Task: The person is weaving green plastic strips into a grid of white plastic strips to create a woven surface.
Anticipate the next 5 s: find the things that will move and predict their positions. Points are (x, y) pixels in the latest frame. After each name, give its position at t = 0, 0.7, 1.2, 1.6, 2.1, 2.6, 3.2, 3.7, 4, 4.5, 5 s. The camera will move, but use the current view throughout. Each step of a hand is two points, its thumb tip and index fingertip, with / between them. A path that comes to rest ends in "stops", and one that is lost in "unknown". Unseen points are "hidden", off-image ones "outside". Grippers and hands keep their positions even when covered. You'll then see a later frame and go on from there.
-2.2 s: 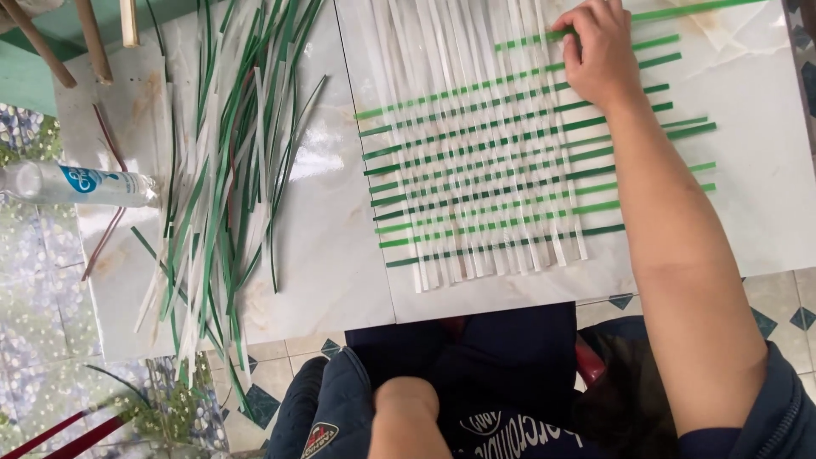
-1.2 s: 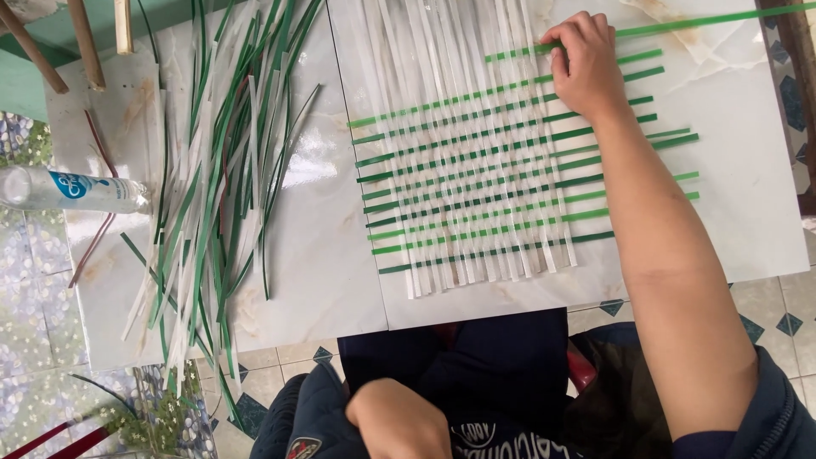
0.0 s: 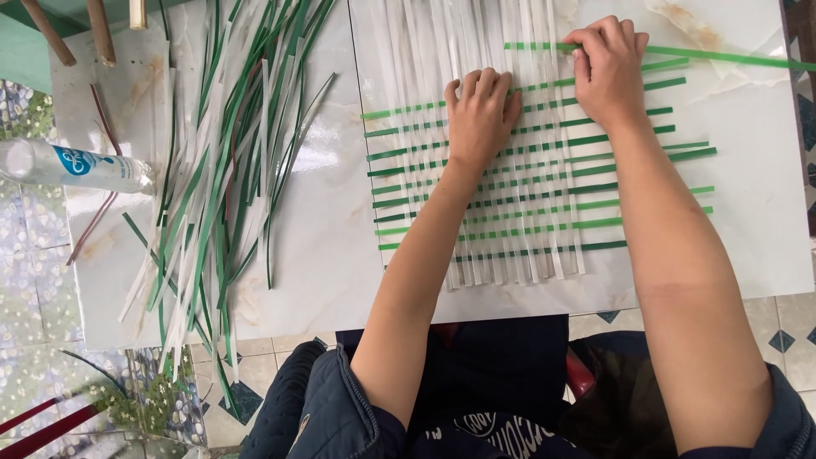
light green plastic strip: (663, 50) (650, 61) (648, 58) (646, 54) (650, 57) (654, 57) (648, 49) (649, 48) (644, 37) (637, 33) (634, 29)
left hand: (515, 89)/(505, 82) (513, 90)/(507, 81) (514, 91)/(507, 80) (513, 90)/(504, 79) (512, 91)/(506, 80) (514, 91)/(507, 76) (514, 90)/(505, 71) (515, 90)/(505, 69) (513, 89)/(502, 62) (494, 88)/(476, 40) (490, 85)/(467, 38)
right hand: (581, 48)/(568, 42) (574, 50)/(568, 38) (575, 52)/(570, 44) (574, 55)/(573, 47) (578, 46)/(568, 54) (578, 46)/(564, 52) (568, 49)/(556, 52) (570, 61)/(559, 49) (574, 58)/(559, 46) (579, 51)/(566, 41) (577, 46)/(570, 40)

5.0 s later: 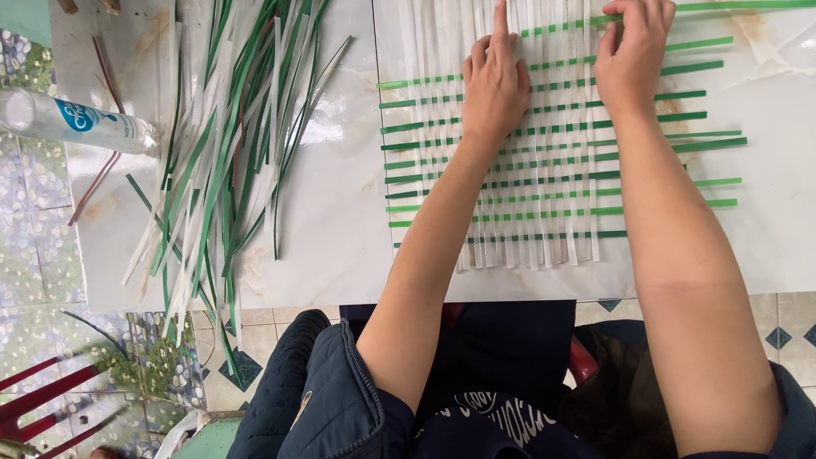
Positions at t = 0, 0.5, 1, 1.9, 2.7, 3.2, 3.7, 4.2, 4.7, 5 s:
light green plastic strip: (681, 8) (677, 6) (679, 7) (598, 20) (679, 14) (679, 12) (683, 12) (685, 12) (688, 16) (681, 14)
left hand: (517, 63)/(498, 9) (513, 59)/(500, 9) (513, 57)/(493, 7) (515, 55)/(500, 9) (504, 35)/(504, 30) (490, 34)/(498, 35) (494, 43)/(494, 35) (504, 44)/(501, 36) (499, 45)/(493, 36) (503, 54)/(496, 37)

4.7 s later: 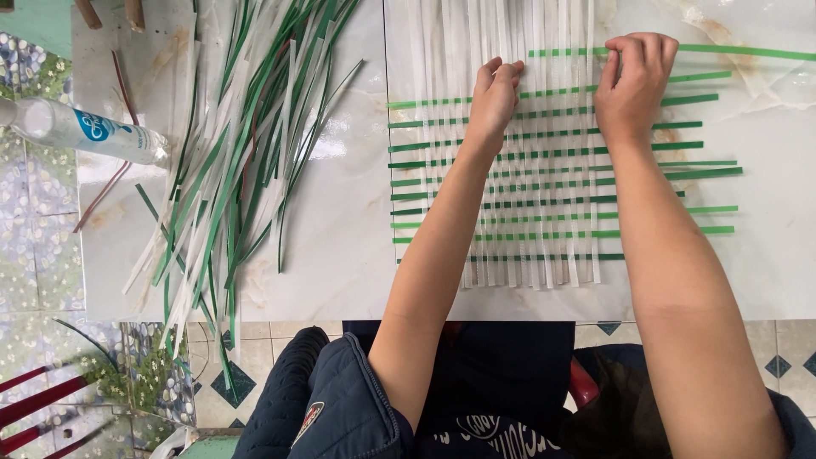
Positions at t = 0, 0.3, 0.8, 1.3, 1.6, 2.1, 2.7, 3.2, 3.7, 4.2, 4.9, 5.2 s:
light green plastic strip: (686, 47) (679, 45) (676, 45) (671, 47) (669, 55) (667, 63) (665, 58) (665, 57) (666, 50) stops
left hand: (508, 69)/(501, 60) (511, 77)/(503, 62) (507, 74)/(510, 61) (505, 75)/(508, 61) (505, 74)/(511, 61) (511, 66)/(506, 57) (509, 62)/(521, 59) (510, 75)/(508, 56) (508, 70)/(514, 25) (512, 63)/(520, 22) (515, 69)/(515, 25) (517, 66)/(513, 28)

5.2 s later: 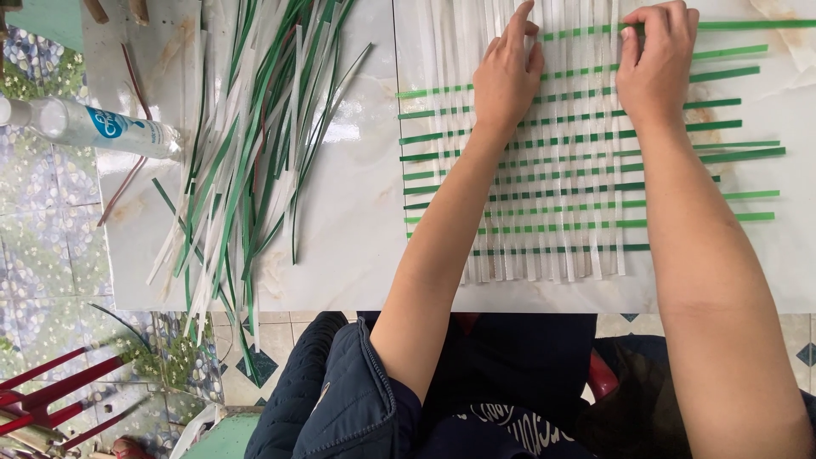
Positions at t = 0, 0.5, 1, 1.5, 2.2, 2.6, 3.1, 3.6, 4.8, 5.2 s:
left hand: (532, 47)/(528, 7) (531, 52)/(528, 5) (529, 51)/(531, 8) (526, 52)/(525, 24) (522, 47)/(529, 34) (511, 63)/(531, 1) (517, 56)/outside (518, 54)/(531, 1) (513, 48)/(505, 13) (518, 57)/(514, 16)

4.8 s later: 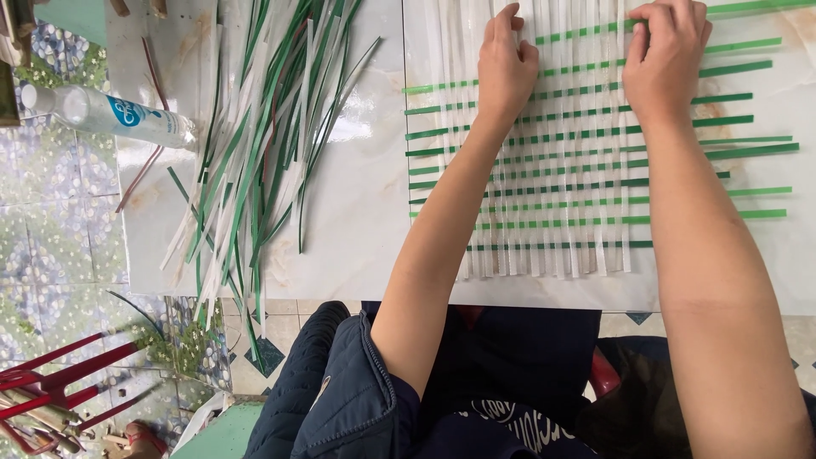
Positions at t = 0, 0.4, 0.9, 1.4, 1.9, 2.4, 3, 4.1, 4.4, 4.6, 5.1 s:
left hand: (521, 42)/(514, 7) (526, 51)/(522, 9) (530, 44)/(525, 9) (525, 45)/(525, 5) (525, 36)/(525, 10) (520, 39)/(522, 13) (519, 44)/(523, 16) (522, 40)/(520, 10) (503, 38)/(507, 6) (510, 35)/(509, 7) (516, 44)/(510, 10)

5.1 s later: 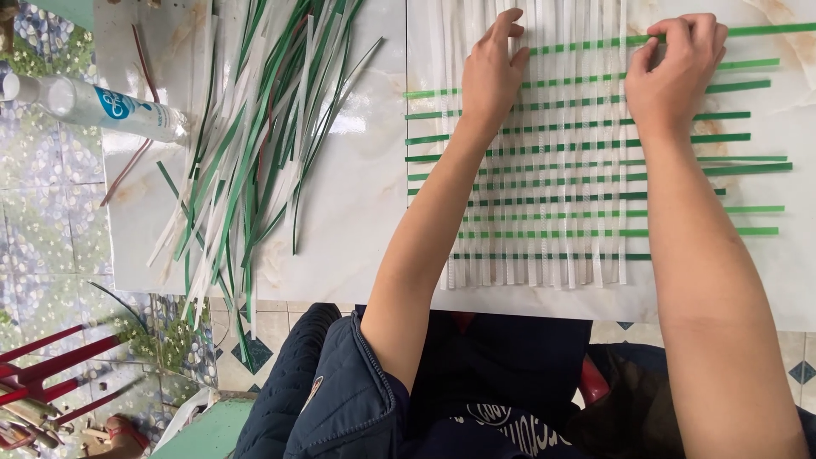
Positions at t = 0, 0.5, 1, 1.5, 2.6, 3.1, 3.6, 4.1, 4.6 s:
light green plastic strip: (724, 33) (728, 33) (727, 34) (729, 33) (688, 48) (686, 50) stops
left hand: (521, 51)/(517, 16) (516, 41)/(507, 19) (516, 35)/(511, 20) (513, 37)/(526, 22) (555, 46)/(567, 31) unknown
right hand: (657, 45)/(652, 36) (653, 41)/(653, 36) (656, 42)/(655, 36) (656, 43)/(655, 36) (678, 60)/(675, 45) unknown

